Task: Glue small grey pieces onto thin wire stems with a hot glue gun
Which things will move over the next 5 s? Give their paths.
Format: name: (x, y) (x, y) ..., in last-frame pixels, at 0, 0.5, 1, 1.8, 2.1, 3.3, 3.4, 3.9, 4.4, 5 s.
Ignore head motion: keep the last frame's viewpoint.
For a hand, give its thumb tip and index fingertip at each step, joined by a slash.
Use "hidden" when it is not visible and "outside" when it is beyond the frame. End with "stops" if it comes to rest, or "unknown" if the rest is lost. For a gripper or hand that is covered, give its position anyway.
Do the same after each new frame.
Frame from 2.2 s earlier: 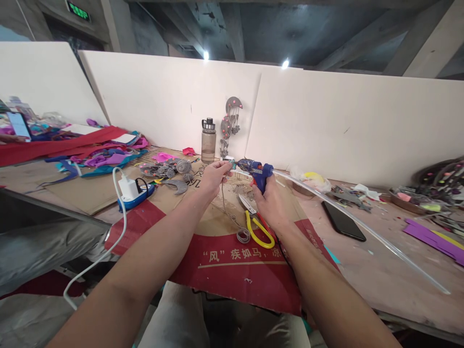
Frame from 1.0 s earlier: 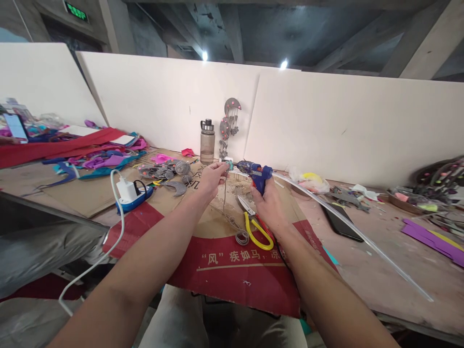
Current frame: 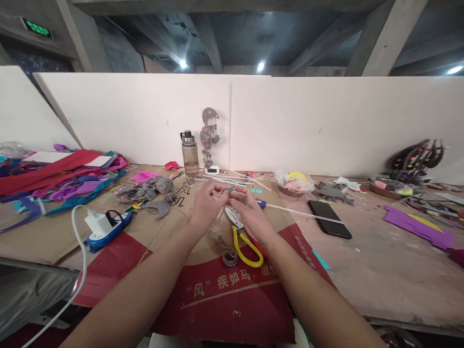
small grey and teal piece on a thin stem: (229, 191) (233, 195) (236, 197) (235, 201) (235, 202) (233, 204) (233, 204) (234, 206) (218, 189) (203, 176)
left hand: (226, 193)/(226, 192) (232, 194)/(230, 197) (236, 197)/(234, 201) (233, 202)/(235, 202) (231, 204)/(233, 203) (229, 206)/(232, 207) (230, 206)/(233, 207) (236, 209)/(235, 207) (217, 188)/(215, 189) (201, 175)/(199, 177)
right hand: (233, 198)/(238, 191) (239, 193)/(239, 191) (240, 195)/(239, 199) (239, 201)/(238, 203) (238, 201)/(237, 204) (235, 203)/(234, 204) (235, 203)/(235, 205) (239, 204)/(237, 207) (238, 200)/(234, 202) (256, 203)/(261, 211)

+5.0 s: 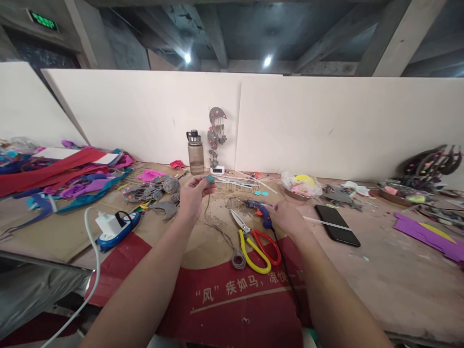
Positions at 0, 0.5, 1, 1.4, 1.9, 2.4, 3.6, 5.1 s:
blue hot glue gun: (262, 211) (264, 190) (250, 191) (246, 194) (246, 194) (246, 195) (262, 206) hidden
small grey and teal piece on a thin stem: (211, 180) (219, 186) (218, 186) (219, 187) (220, 187) (220, 187) (222, 187) (239, 200)
left hand: (209, 179)/(207, 180) (220, 185)/(216, 188) (218, 185)/(215, 189) (220, 185)/(216, 189) (220, 185)/(215, 189) (220, 185)/(216, 189) (220, 187)/(219, 190) (237, 199)/(237, 201)
right hand: (263, 207)/(268, 215) (259, 202)/(260, 199) (246, 207)/(246, 198) (243, 208)/(242, 200) (243, 207)/(243, 199) (243, 208)/(243, 201) (262, 206)/(270, 212) (245, 200)/(245, 204)

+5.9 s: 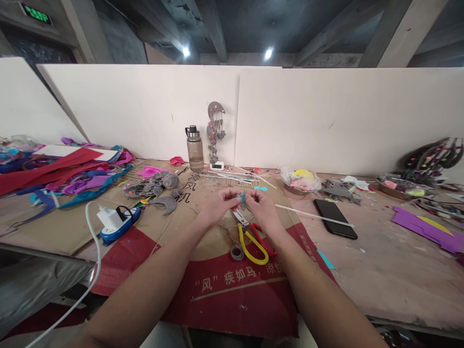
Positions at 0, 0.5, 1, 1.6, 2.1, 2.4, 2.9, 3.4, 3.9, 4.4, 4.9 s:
small grey and teal piece on a thin stem: (243, 198) (249, 197) (248, 198) (249, 196) (249, 197) (244, 198) (241, 202) (239, 200) (227, 190) (198, 169) (216, 178)
left hand: (243, 200)/(243, 197) (222, 192)/(223, 195) unknown
right hand: (246, 196)/(248, 199) (250, 191)/(256, 199) (248, 194)/(253, 201) (252, 193)/(258, 201) (252, 193)/(257, 199) (248, 198)/(250, 201) (245, 203)/(244, 204) (242, 203)/(240, 197) (245, 199)/(243, 204) (249, 195)/(249, 200) (257, 199)/(266, 203)

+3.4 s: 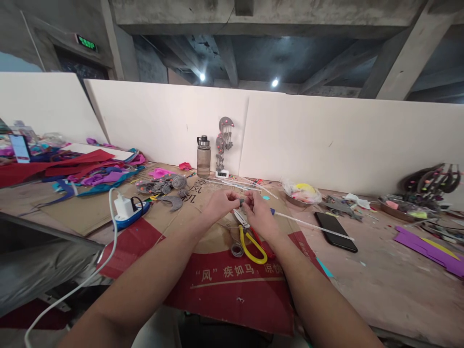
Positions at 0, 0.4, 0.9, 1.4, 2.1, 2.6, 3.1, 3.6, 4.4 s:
small grey and teal piece on a thin stem: (241, 201) (232, 191) (207, 169) (223, 179) (241, 194) (241, 194) (245, 198) (252, 199) (254, 201)
left hand: (238, 204)/(239, 204) (232, 190)/(231, 191) (204, 169)/(204, 168) (223, 178)/(219, 180) (236, 196)/(238, 194) (237, 196)/(238, 195) (242, 199)/(241, 199) (221, 181)/(221, 183) (220, 187)/(214, 195)
right hand: (244, 204)/(243, 198) (248, 200)/(246, 205) (251, 195)/(251, 201) (259, 203)/(267, 208) (242, 197)/(251, 192) (245, 196)/(250, 193) (246, 196)/(245, 199) (254, 194)/(259, 202) (255, 196)/(259, 203)

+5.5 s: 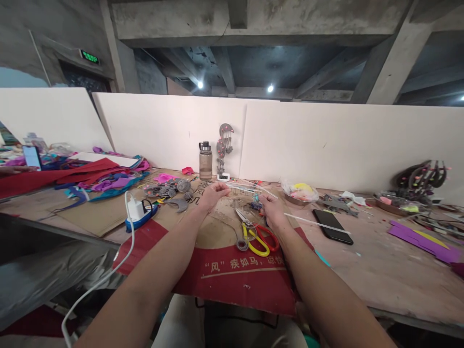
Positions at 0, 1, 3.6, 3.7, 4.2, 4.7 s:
small grey and teal piece on a thin stem: hidden (254, 199) (228, 181) stops
left hand: (230, 191)/(225, 191) (230, 188)/(231, 186) (229, 181)/(227, 183) stops

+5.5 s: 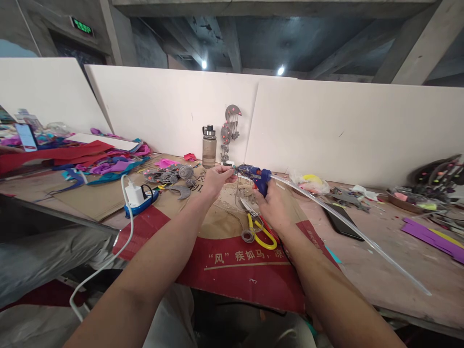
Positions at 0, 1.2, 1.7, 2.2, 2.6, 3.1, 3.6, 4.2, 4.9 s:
blue hot glue gun: (257, 177) (257, 177) (260, 188) (262, 198) (262, 198) hidden hidden hidden hidden
small grey and teal piece on a thin stem: (235, 170) (235, 170) (233, 168) (243, 174) (250, 179) (252, 182) (252, 184) (255, 187) (246, 180)
left hand: (237, 169)/(233, 172) (238, 169)/(233, 172) (234, 168)/(231, 169) (241, 176)/(241, 176) (249, 181)/(248, 181) (252, 182)/(251, 183) (251, 184)/(249, 188) (254, 189)/(256, 187) (247, 181)/(245, 183)

